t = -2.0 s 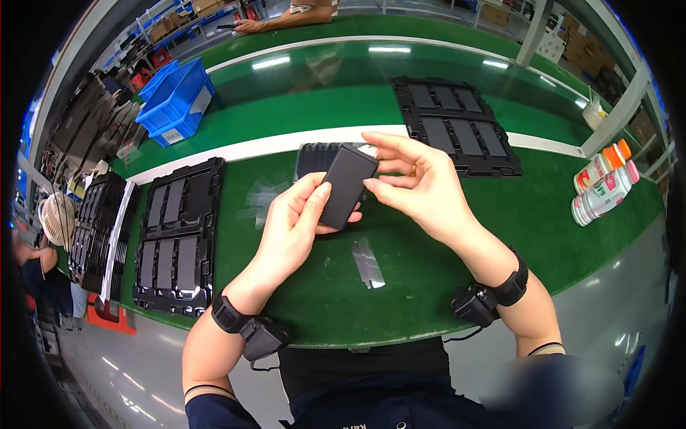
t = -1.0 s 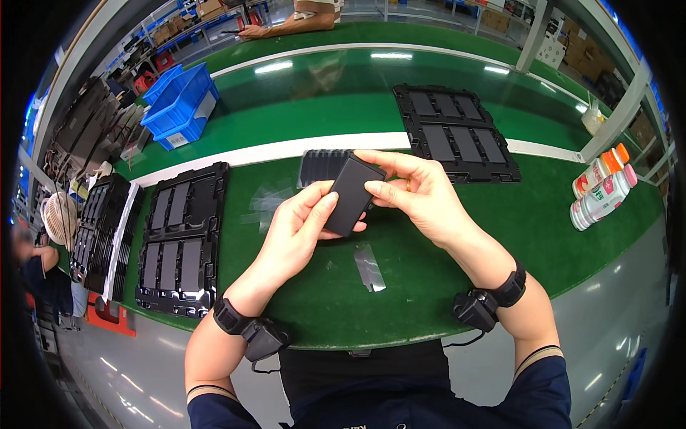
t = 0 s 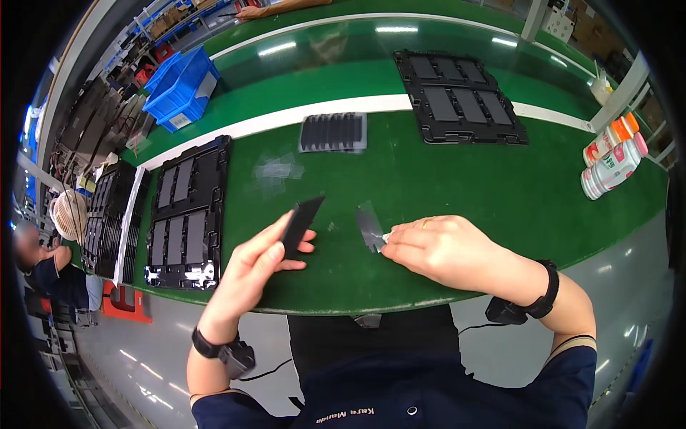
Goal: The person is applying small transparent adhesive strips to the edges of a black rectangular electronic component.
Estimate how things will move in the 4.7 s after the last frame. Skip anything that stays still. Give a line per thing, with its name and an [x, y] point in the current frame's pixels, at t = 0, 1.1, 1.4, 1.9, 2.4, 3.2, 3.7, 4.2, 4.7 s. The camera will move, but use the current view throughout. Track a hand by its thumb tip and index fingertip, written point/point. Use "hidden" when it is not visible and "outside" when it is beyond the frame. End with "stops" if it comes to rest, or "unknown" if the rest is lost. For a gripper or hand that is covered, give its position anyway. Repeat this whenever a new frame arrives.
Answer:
black rectangular battery: [300, 224] [328, 276] [329, 276] [328, 277] [329, 277] [328, 280] [320, 256] [368, 204] [368, 198]
transparent adhesive strip: [370, 227] [368, 260] [366, 260] [366, 260] [367, 261] [363, 265] [360, 232] [362, 155] [361, 156]
left hand: [287, 248]/[300, 209] [323, 302]/[341, 275] [323, 303]/[339, 276] [323, 305]/[340, 278] [323, 306]/[340, 279] [322, 308]/[340, 279] [313, 287]/[329, 253] [318, 157]/[330, 141] [328, 165]/[342, 166]
right hand: [408, 258]/[398, 247] [403, 299]/[383, 280] [402, 299]/[382, 280] [402, 299]/[382, 280] [402, 299]/[383, 281] [401, 300]/[384, 282] [410, 261]/[407, 217] [369, 181]/[359, 164] [369, 177]/[363, 166]

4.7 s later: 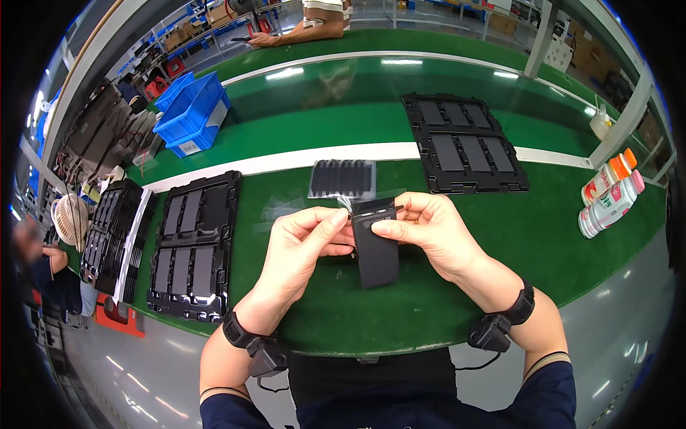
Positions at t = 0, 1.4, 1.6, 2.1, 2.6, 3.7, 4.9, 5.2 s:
black rectangular battery: [376, 249] [367, 247] [366, 245] [356, 236] [364, 254] [365, 242] [374, 255] [375, 263]
transparent adhesive strip: [371, 207] [363, 209] [360, 208] [354, 213] [360, 207] [380, 219] hidden hidden
left hand: [340, 216]/[352, 216] [355, 241]/[352, 226] [353, 239]/[350, 224] [354, 241]/[353, 221] [351, 244]/[347, 216] [368, 252]/[369, 230] stops
right hand: [379, 230]/[373, 217] [388, 228]/[384, 211] [384, 239]/[379, 207] [366, 269]/[373, 206] [395, 226]/[374, 219] [375, 248]/[379, 239] [402, 222]/[408, 195] [404, 213]/[390, 208]

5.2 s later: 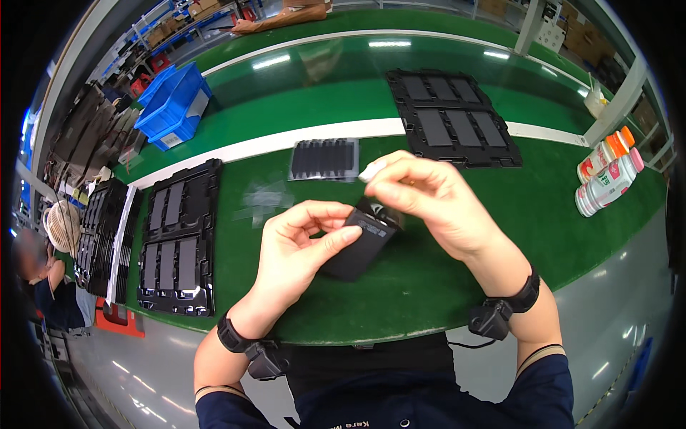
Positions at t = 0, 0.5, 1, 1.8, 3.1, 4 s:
black rectangular battery: [359, 245] [338, 228] [340, 226] [339, 229] [338, 236] [327, 225]
left hand: [355, 236]/[351, 209] [332, 218]/[325, 192] [336, 218]/[330, 186] [331, 217]/[327, 195] [338, 218]/[323, 176] [322, 201]/[298, 163]
right hand: [386, 189]/[371, 184] [401, 217]/[377, 179] [363, 231]/[359, 203] [369, 223]/[343, 193] [364, 209]/[352, 206] [373, 183]/[351, 198]

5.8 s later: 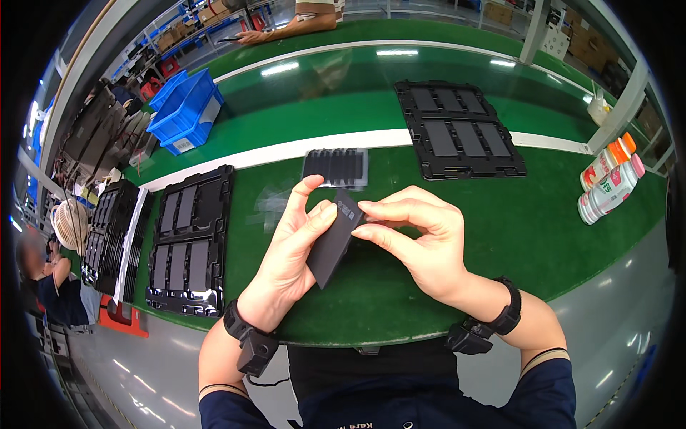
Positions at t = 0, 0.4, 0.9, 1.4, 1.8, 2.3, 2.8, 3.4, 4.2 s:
black rectangular battery: [334, 238] [338, 239] [340, 242] [339, 241] [339, 242] [337, 243] [335, 249] [334, 255] [339, 252]
left hand: [328, 204]/[320, 174] [331, 204]/[323, 175] [338, 213]/[330, 181] [336, 212]/[330, 179] [337, 214]/[330, 179] [337, 217]/[328, 181] [330, 221]/[324, 176] [331, 224]/[330, 183] [334, 216]/[331, 177]
right hand: [368, 230]/[364, 207] [393, 192]/[385, 217] [378, 201]/[376, 228] [374, 202]/[367, 228] [378, 202]/[367, 228] [372, 203]/[362, 230] [363, 251]/[350, 223] [363, 255]/[352, 233] [373, 218]/[368, 226]

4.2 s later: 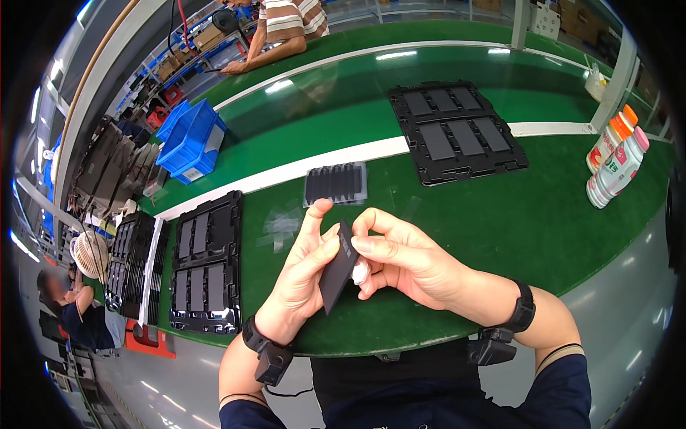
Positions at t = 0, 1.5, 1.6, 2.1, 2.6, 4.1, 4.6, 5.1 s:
black rectangular battery: [339, 267] [334, 254] [335, 256] [323, 253] [362, 215] [356, 243] stops
left hand: [331, 233]/[328, 196] [345, 256]/[311, 224] [346, 257]/[312, 226] [337, 247]/[309, 230] [362, 249]/[337, 197] [344, 230]/[343, 207] [346, 229]/[345, 211] [351, 237]/[348, 216]
right hand: [364, 234]/[362, 241] [370, 241]/[349, 225] [373, 239]/[353, 221] [369, 231]/[363, 196] [374, 216]/[363, 208] [375, 210]/[363, 209] [367, 228]/[362, 213] [368, 227]/[362, 217]

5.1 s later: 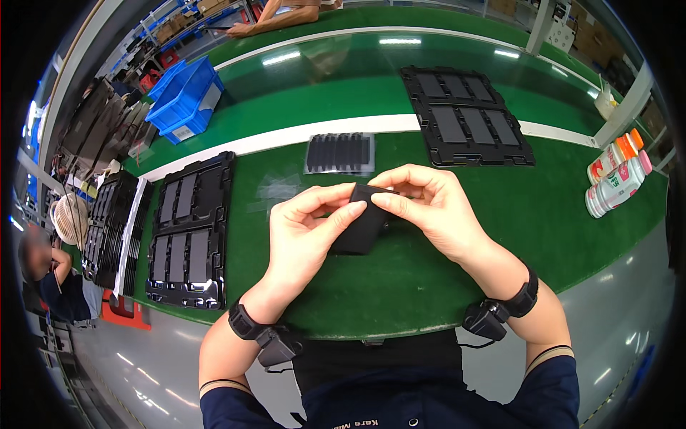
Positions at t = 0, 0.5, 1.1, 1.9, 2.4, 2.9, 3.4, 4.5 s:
black rectangular battery: [362, 220] [356, 220] [358, 220] [358, 203] [360, 199] [367, 199] [359, 199] [364, 206]
left hand: [358, 209]/[357, 186] [348, 201]/[349, 184] [356, 206]/[357, 185] [345, 213]/[357, 195] [349, 215]/[360, 196] [352, 215]/[361, 195] [349, 212]/[356, 193] [348, 202]/[345, 169]
right hand: [379, 199]/[372, 188] [397, 166]/[373, 175] [382, 198]/[374, 188] [387, 217]/[381, 195] [385, 214]/[383, 201] [392, 205]/[386, 185] [391, 209]/[374, 184] [380, 195]/[371, 177]

